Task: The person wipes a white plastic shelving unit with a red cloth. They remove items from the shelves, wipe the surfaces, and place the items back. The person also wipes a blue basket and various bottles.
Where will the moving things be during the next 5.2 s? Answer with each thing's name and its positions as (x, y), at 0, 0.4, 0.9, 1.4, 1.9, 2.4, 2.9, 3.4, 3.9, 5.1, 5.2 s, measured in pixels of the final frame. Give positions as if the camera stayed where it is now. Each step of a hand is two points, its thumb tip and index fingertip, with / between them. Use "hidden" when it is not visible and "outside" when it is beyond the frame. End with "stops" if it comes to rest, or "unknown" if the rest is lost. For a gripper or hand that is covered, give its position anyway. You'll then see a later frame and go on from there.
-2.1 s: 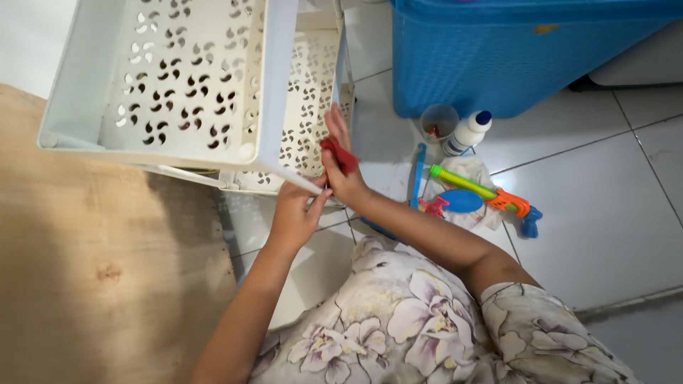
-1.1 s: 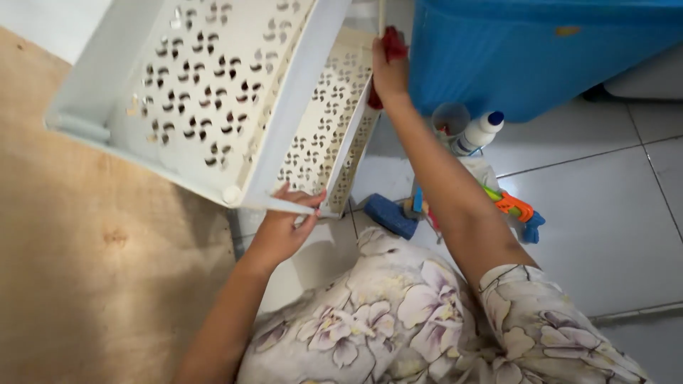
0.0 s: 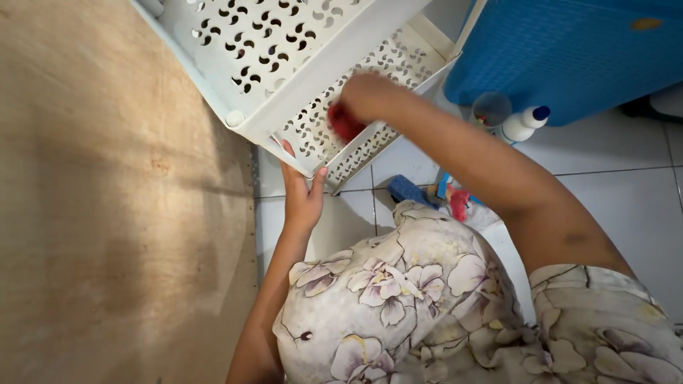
white plastic shelving unit: (309, 75) (312, 73) (305, 73) (300, 77) (311, 92) (350, 95) (343, 102) (339, 105) (337, 104) (342, 107) (343, 106)
red cloth: (344, 121) (320, 95) (325, 146) (379, 85) (432, 110) (436, 110) (351, 202) (364, 179) (327, 184) (315, 159) (316, 155)
left hand: (324, 169)/(284, 142) (324, 168)/(287, 140) (323, 167)/(283, 141) (322, 171)/(280, 146) (336, 191)/(340, 190) (308, 164)/(308, 156) (302, 170)/(310, 169) (307, 169)/(317, 168) (308, 174)/(316, 169) stops
right hand: (344, 119)/(345, 119) (296, 116)/(282, 103) (334, 146)/(343, 150) (383, 86)/(397, 92) (446, 99)/(473, 77) (451, 86)/(449, 88) (362, 215)/(354, 211) (375, 189)/(374, 185) (342, 189)/(338, 191) (328, 170)/(324, 167) (326, 176)/(320, 172)

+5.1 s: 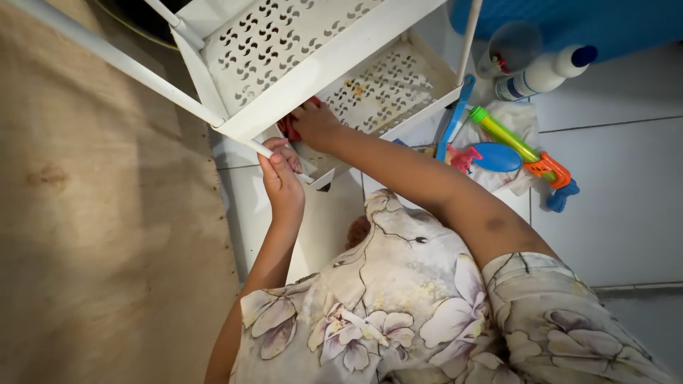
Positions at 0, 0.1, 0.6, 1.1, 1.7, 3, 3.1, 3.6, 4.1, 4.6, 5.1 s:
white plastic shelving unit: (315, 64) (315, 63) (317, 67) (325, 62) (326, 60) (340, 70) (341, 74) (343, 77) (337, 74) (331, 79) (347, 82)
red cloth: (293, 122) (293, 118) (306, 156) (296, 128) (329, 116) (388, 113) (408, 124) (382, 160) (489, 108) (426, 93) (449, 108)
left hand: (275, 152)/(286, 142) (275, 152)/(283, 140) (276, 151)/(286, 140) (278, 151)/(286, 139) (277, 145)/(284, 135) (273, 145)/(280, 136) (273, 144)/(280, 136) (276, 145)/(283, 137) (268, 146)/(275, 137) (260, 149)/(267, 139) (260, 149)/(265, 140)
right hand: (308, 136)/(303, 131) (304, 143)/(299, 138) (303, 158)/(300, 158) (303, 127)/(295, 124) (329, 139)/(334, 125) (406, 113)/(403, 100) (417, 125)/(419, 112) (396, 176)/(401, 172) (497, 116)/(500, 106) (438, 105)/(433, 102) (465, 116)/(481, 94)

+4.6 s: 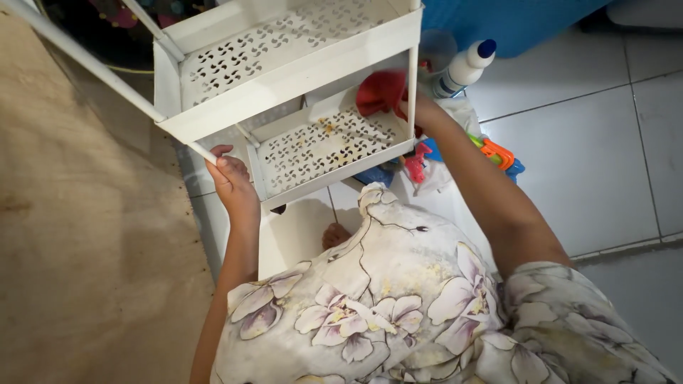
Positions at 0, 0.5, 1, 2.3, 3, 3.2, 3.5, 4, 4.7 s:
white plastic shelving unit: (286, 85) (299, 85) (249, 63) (251, 26) (323, 14) (331, 8) (346, 3) outside outside
red cloth: (381, 93) (398, 101) (364, 17) (323, 95) (355, 64) (360, 56) (339, 99) (341, 95) (361, 112)
left hand: (223, 158)/(230, 149) (222, 157)/(227, 149) (248, 159)/(244, 151) (207, 77)/(164, 49) (293, 85)/(285, 68) (308, 86)/(303, 68) (326, 67)/(326, 50) (335, 61)/(333, 45) (342, 66)/(341, 50)
right hand: (393, 102)/(389, 100) (413, 106)/(424, 85) (380, 18)/(386, 5) (313, 101)/(322, 78) (340, 86)/(345, 69) (337, 87)/(348, 69) (323, 118)/(333, 104) (336, 88)/(348, 77) (363, 108)/(357, 101)

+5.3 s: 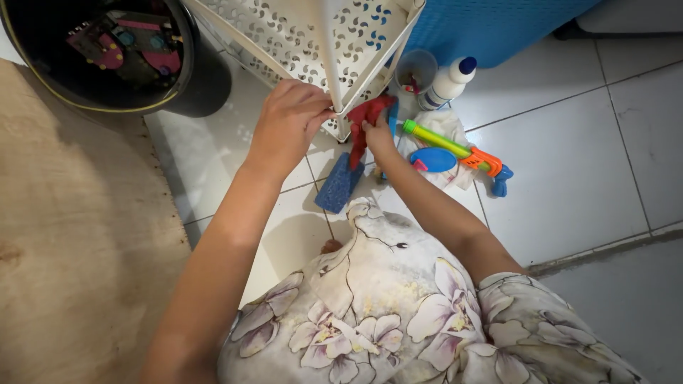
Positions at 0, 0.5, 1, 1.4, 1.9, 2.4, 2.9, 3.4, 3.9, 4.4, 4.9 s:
white plastic shelving unit: (320, 51) (306, 50) (307, 32) (304, 31) (257, 59) (254, 104) (229, 132) (211, 111) (197, 106) (202, 119) (202, 119)
red cloth: (365, 121) (338, 142) (346, 151) (353, 151) (374, 159) (379, 191) (388, 153) (377, 122) (301, 158) (333, 149) (347, 205)
clear plastic cup with small brush: (415, 71) (415, 71) (415, 71) (415, 71) (415, 71) (415, 71) (415, 71) (415, 71) (415, 71) (415, 71) (393, 106)
left hand: (333, 117)/(333, 102) (337, 119)/(339, 105) (210, 86)/(173, 58) (178, 36)/outside (138, 90)/(142, 84) (145, 148)/(149, 139) (185, 195)/(182, 186) (238, 179)/(236, 178) (247, 177)/(248, 170) (268, 197)/(248, 190) (315, 189)/(308, 181)
right hand: (365, 123)/(366, 111) (336, 127)/(342, 107) (368, 136)/(369, 114) (374, 147)/(369, 134) (380, 137)/(371, 129) (391, 129)/(385, 125) (392, 97)/(392, 87) (361, 108)/(379, 94) (297, 152)/(301, 149) (345, 150)/(344, 139) (389, 116)/(387, 90)

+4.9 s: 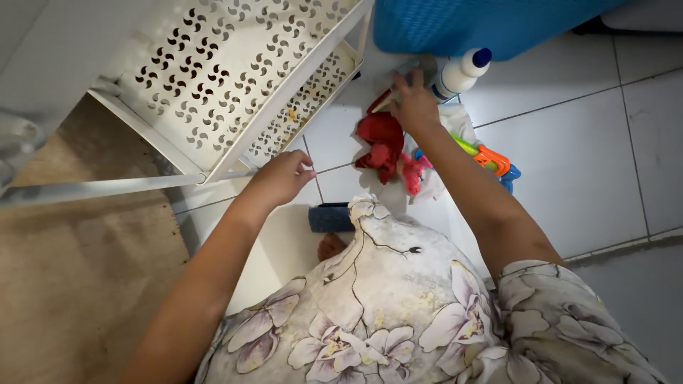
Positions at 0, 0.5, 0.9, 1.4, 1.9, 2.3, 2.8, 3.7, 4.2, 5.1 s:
clear plastic cup with small brush: (397, 85) (379, 90) (336, 144) (309, 168) (308, 171) (275, 147) (271, 145) (263, 141) stops
white bottle with blue cap: (460, 75) (460, 75) (460, 75) (460, 75) (460, 75) (460, 75) (460, 75) (460, 75) (455, 92) outside
left hand: (314, 174)/(308, 166) (328, 164)/(323, 136) (342, 180)/(318, 125) (334, 173)/(297, 117) (294, 187)/(262, 154) (292, 183)/(266, 155) (287, 176)/(256, 148) (312, 177)/(288, 135) (341, 163)/(336, 123) (280, 111)/(297, 77)
right hand: (394, 103)/(393, 76) (402, 89)/(397, 70) (365, 129)/(352, 115) (347, 166)/(335, 115) (316, 160)/(317, 118) (278, 146)/(273, 116) (265, 146)/(262, 121) (387, 110)/(398, 98) (436, 98)/(475, 73) outside

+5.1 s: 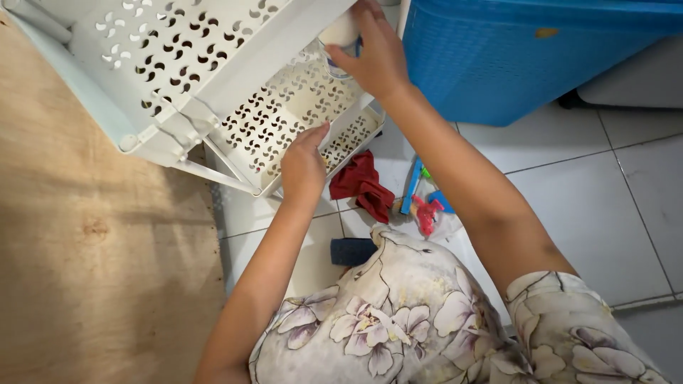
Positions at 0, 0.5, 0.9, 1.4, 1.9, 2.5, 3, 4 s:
white bottle with blue cap: (340, 45) (329, 49) (330, 39) (328, 57) hidden hidden hidden hidden
blue oval scrub brush: (440, 201) (440, 201) (440, 201) (440, 201) (437, 196) (358, 155) (321, 163) (318, 162)
blue long-handled brush: (412, 186) (412, 186) (412, 186) (412, 186) (412, 186) (412, 186) (412, 186) (404, 164)
left hand: (312, 148)/(326, 123) (312, 148)/(324, 123) (310, 147)/(323, 124) (329, 166)/(342, 144) (364, 198)/(374, 182) (336, 204)/(335, 187) (326, 208)/(323, 193) (332, 206)/(329, 192)
right hand: (328, 47)/(343, 2) (314, 49)/(332, 9) (324, 54)/(349, 4) (370, 95)/(372, 78) (435, 211)/(438, 186) (354, 149)/(356, 144) (320, 147)/(323, 141) (399, 195)/(416, 176)

